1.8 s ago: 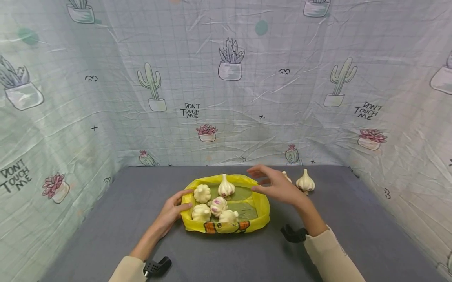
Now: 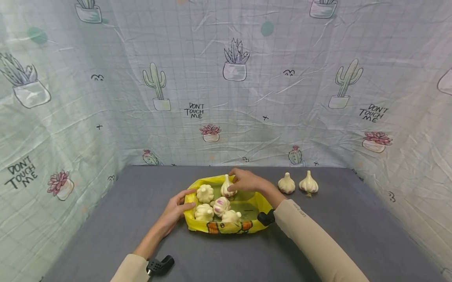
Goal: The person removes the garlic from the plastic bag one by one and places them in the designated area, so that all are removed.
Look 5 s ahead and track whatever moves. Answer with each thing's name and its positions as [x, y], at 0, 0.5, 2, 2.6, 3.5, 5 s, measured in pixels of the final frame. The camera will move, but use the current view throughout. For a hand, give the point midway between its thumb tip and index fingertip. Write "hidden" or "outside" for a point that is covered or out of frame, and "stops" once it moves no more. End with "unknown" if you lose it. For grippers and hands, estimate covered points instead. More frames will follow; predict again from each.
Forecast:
white garlic bulb with long stem: [228, 188] [228, 189] [227, 192] [228, 190] [231, 181] [256, 175]
right hand: [226, 183] [224, 186] [223, 192] [222, 187] [227, 181] [252, 174]

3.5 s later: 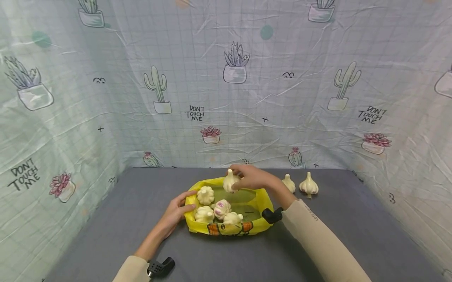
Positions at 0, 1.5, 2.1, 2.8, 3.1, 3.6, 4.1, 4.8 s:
white garlic bulb with long stem: [232, 183] [256, 176] [269, 177] [273, 179] [277, 177] [283, 177] [288, 175] [291, 173]
right hand: [227, 182] [252, 175] [266, 176] [271, 177] [275, 176] [282, 175] [286, 173] [289, 173]

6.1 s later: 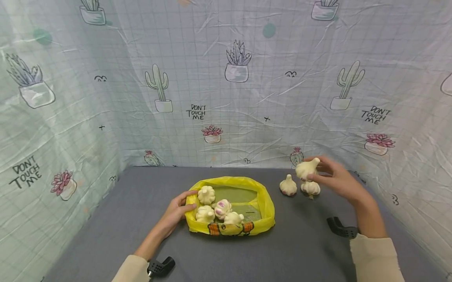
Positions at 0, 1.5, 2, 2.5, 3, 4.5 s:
white garlic bulb with long stem: [307, 170] [324, 171] [325, 171] [325, 171] [330, 175] [334, 187]
right hand: [305, 168] [324, 169] [324, 169] [324, 170] [328, 173] [335, 184]

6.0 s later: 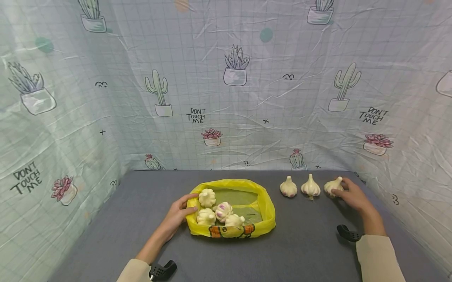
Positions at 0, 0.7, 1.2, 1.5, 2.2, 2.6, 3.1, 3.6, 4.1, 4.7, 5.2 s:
right hand: [334, 185] [337, 184] [338, 183] [337, 183] [333, 182] [336, 186] [337, 184] [339, 175] [337, 165] [301, 161] [271, 175]

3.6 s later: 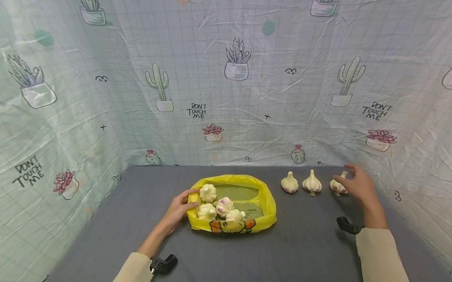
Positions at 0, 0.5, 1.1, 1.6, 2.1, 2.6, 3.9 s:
right hand: [341, 171] [339, 161] [303, 157] [272, 170] [252, 187] [239, 202] [232, 219]

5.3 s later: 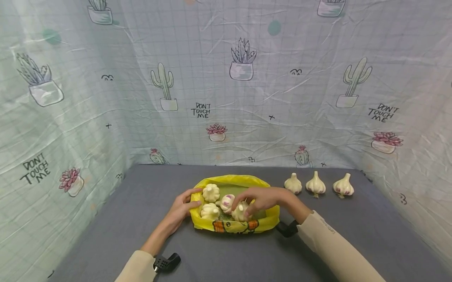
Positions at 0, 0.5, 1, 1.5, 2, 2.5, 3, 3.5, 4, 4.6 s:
white garlic bulb: [241, 211] [244, 205] [250, 197] [257, 193] [266, 191] [277, 190] [284, 190] [287, 190] [290, 191] [294, 193]
right hand: [236, 214] [239, 204] [245, 197] [252, 193] [262, 189] [273, 188] [281, 188] [284, 189] [287, 190] [291, 192]

